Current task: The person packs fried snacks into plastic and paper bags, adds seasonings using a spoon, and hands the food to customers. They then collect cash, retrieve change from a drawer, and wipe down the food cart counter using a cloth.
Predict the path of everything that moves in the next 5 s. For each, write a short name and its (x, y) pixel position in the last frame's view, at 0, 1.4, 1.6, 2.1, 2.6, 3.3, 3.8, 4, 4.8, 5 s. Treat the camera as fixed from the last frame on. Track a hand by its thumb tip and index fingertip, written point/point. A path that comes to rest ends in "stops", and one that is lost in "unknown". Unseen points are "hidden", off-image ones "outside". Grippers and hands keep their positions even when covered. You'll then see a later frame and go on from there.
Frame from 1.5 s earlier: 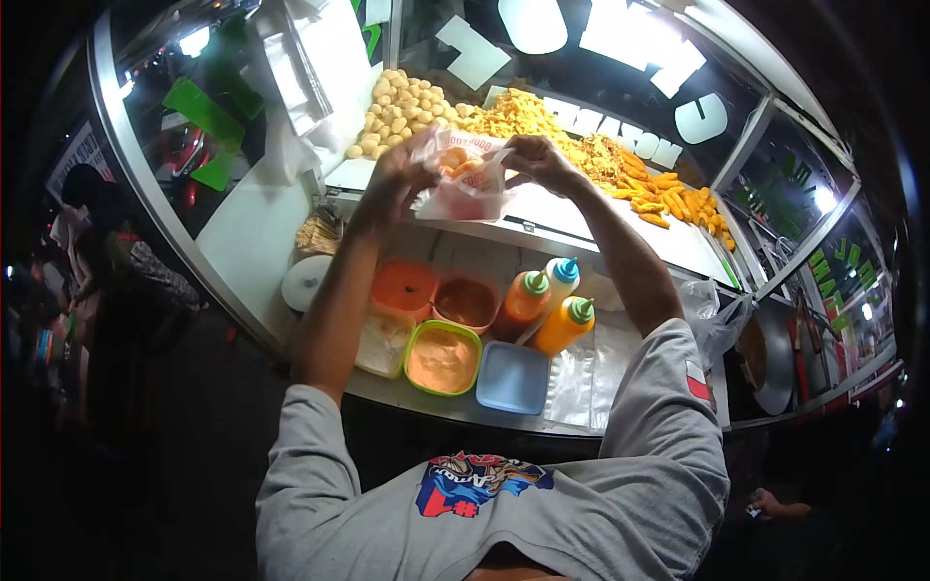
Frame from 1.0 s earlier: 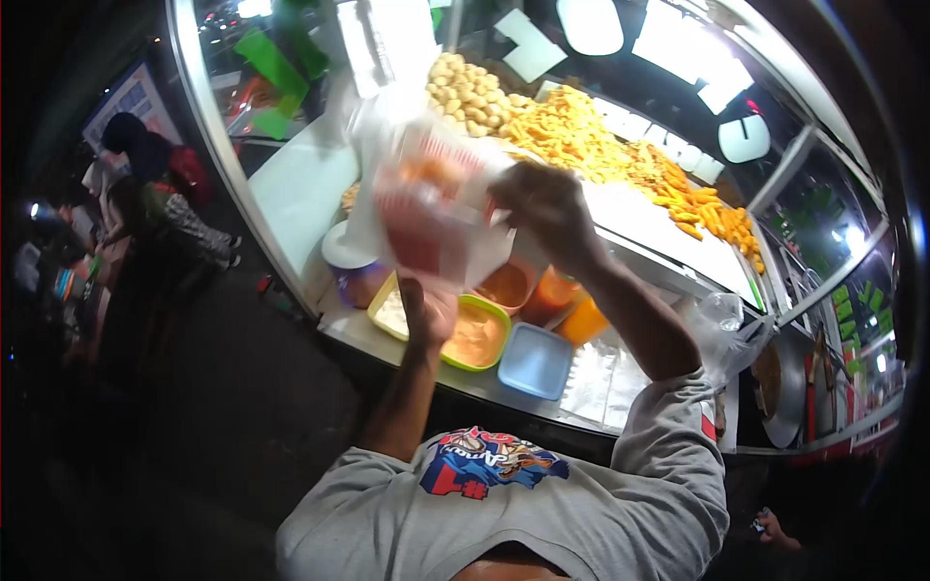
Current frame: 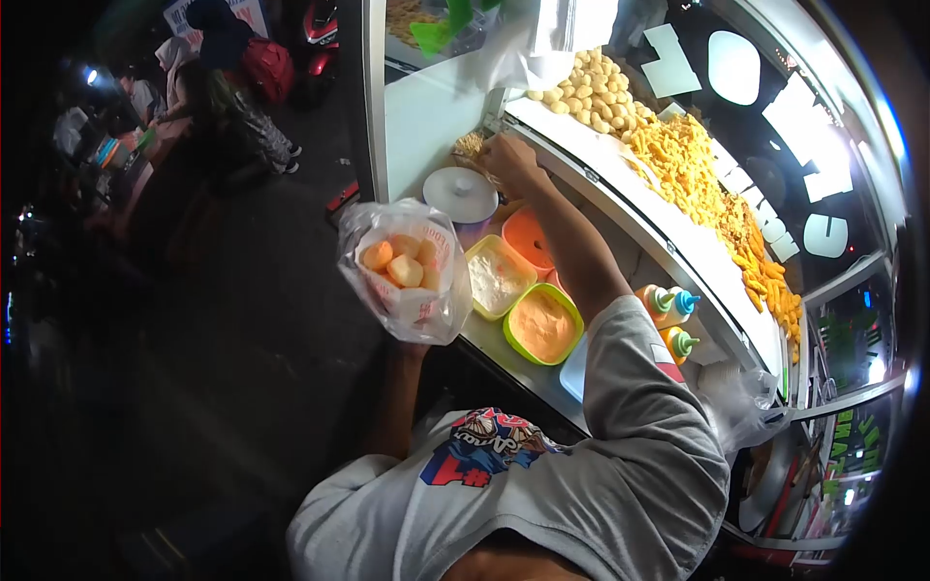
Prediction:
plastic bag with paper pouch of fried snacks: (407, 272) (578, 414) (631, 474) (646, 556) outside outside outside outside stops
wooden skewer: hidden (577, 321) (623, 345) (673, 458) hidden hidden outside outside hidden hidden
left hand: (380, 289)/(409, 262) (529, 405)/(572, 389) (559, 416)/(605, 408) (595, 469)/(627, 467) (615, 558)/(615, 577) (649, 557)/(651, 575) outside outside outside outside
right hand: (485, 160)/(490, 161) (596, 514)/(608, 504) (602, 525)/(611, 525) (656, 565)/(672, 556) outside outside outside outside outside outside

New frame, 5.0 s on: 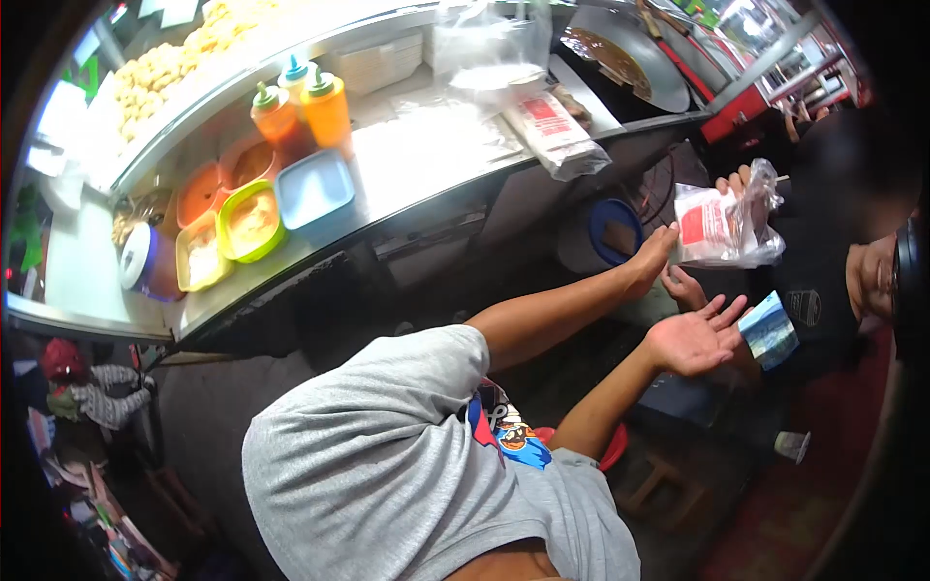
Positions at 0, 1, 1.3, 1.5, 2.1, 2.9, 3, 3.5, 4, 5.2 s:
blue banknote: (767, 330) (486, 220) (475, 199) (435, 232) hidden hidden hidden hidden hidden hidden
metal cash drawer: hidden (421, 235) (428, 249) (432, 267) stops
bunch of purple banknotes: hidden hidden hidden hidden hidden (375, 327) (372, 327) (406, 290) (377, 325) (392, 330)
left hand: (673, 226)/(676, 233) (427, 229)/(431, 228) (445, 279)/(456, 283) (447, 296)/(459, 300) (427, 303)/(436, 317) (376, 324)/(365, 306) (377, 326)/(371, 310) (408, 276)/(414, 269) (366, 321)/(363, 301) (396, 321)/(376, 309)
right hand: (733, 358)/(752, 314) (501, 230)/(498, 228) (491, 205)/(486, 200) (454, 233)/(444, 223) (414, 256)/(410, 245) (405, 259)/(409, 259) (401, 261)/(396, 259) (432, 288)/(426, 287) (375, 244)/(371, 241) (429, 228)/(426, 226)

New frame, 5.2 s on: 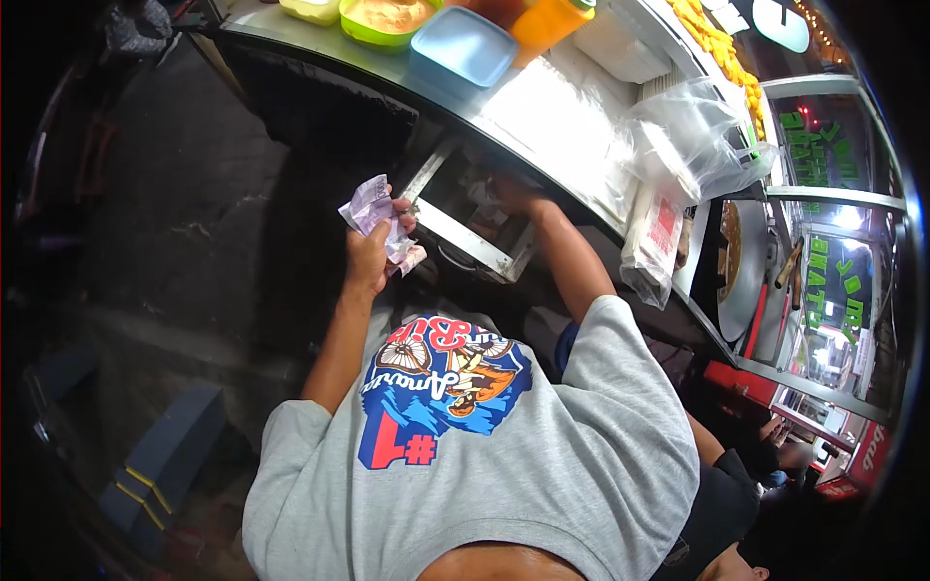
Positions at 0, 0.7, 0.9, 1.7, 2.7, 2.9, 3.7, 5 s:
bunch of purple banknotes: (378, 221) (384, 226) (399, 247) (501, 198) (539, 232) (544, 247) (589, 298) (726, 435)
left hand: (389, 218)/(387, 190) (386, 213)/(399, 206) (406, 232)/(417, 237) (532, 227)/(521, 184) (550, 233)/(557, 217) (542, 221)/(549, 214) (601, 258)/(607, 262) (519, 251)/(505, 268)
right hand: (491, 184)/(489, 180) (470, 174)/(470, 163) (481, 171)/(483, 159) (531, 186)/(551, 179) (568, 233)/(570, 222) (597, 265)/(601, 256) (605, 306)/(614, 294) (680, 384)/(672, 379)

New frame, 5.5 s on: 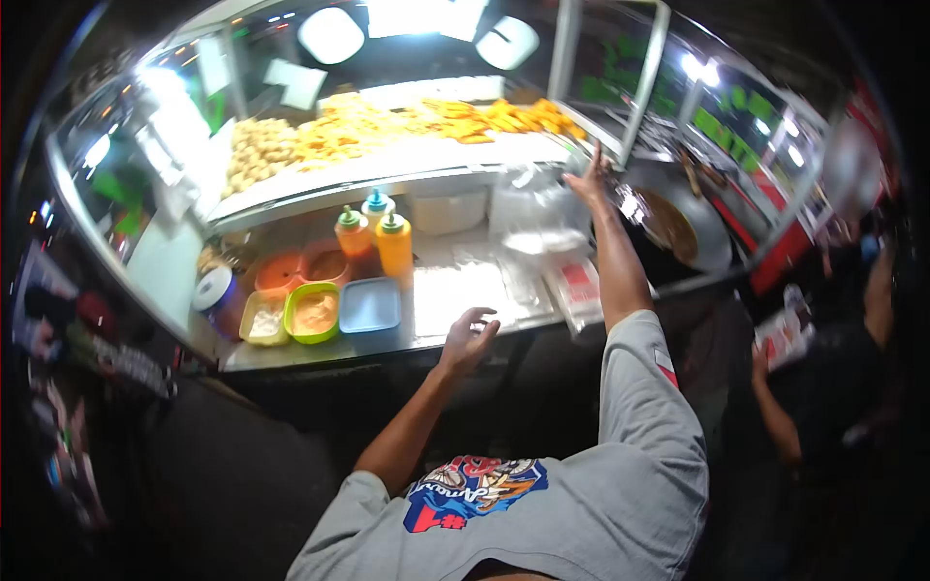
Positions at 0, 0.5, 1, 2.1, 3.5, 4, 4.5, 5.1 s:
clear plastic bag with white foam box: (538, 215) (544, 220) (542, 197) (295, 461) (280, 410) (334, 410) (358, 403) (369, 369)
brown wiping cloth: (602, 274) (602, 274) (602, 274) (408, 146) (439, 158) (630, 228) (654, 249) (610, 279)
left hand: (499, 323)/(494, 313) (539, 167)/(531, 167) (571, 149)/(555, 105) (243, 456)/(224, 428) (229, 407)/(228, 406) (274, 398)/(271, 385) (299, 404)/(284, 374) (359, 319)/(355, 242)
right hand: (570, 177)/(601, 139) (561, 165)/(550, 150) (560, 122)/(546, 119) (405, 144)/(393, 142) (459, 164)/(445, 160) (639, 237)/(626, 226) (660, 255)/(655, 246) (493, 335)/(462, 237)

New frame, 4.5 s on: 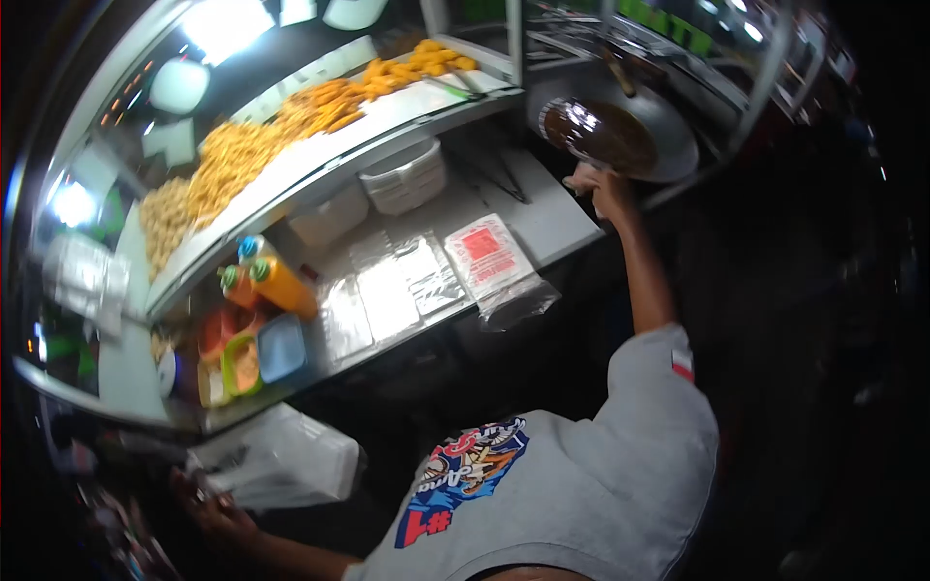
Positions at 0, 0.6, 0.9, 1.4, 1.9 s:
clear plastic bag with white foam box: (283, 459) (224, 486) (232, 417) (296, 265) (348, 239)
brown wiping cloth: (584, 180) (527, 239) (527, 239) hidden hidden
left hand: (209, 496)/(197, 471) (181, 452)/(147, 395) (181, 363)/(149, 331) (270, 428)/(272, 415) (297, 429)/(307, 446)
right hand: (593, 186)/(585, 176) (270, 449)/(209, 354) (207, 356)/(215, 341) (276, 191)/(287, 199) (328, 206)/(352, 162)

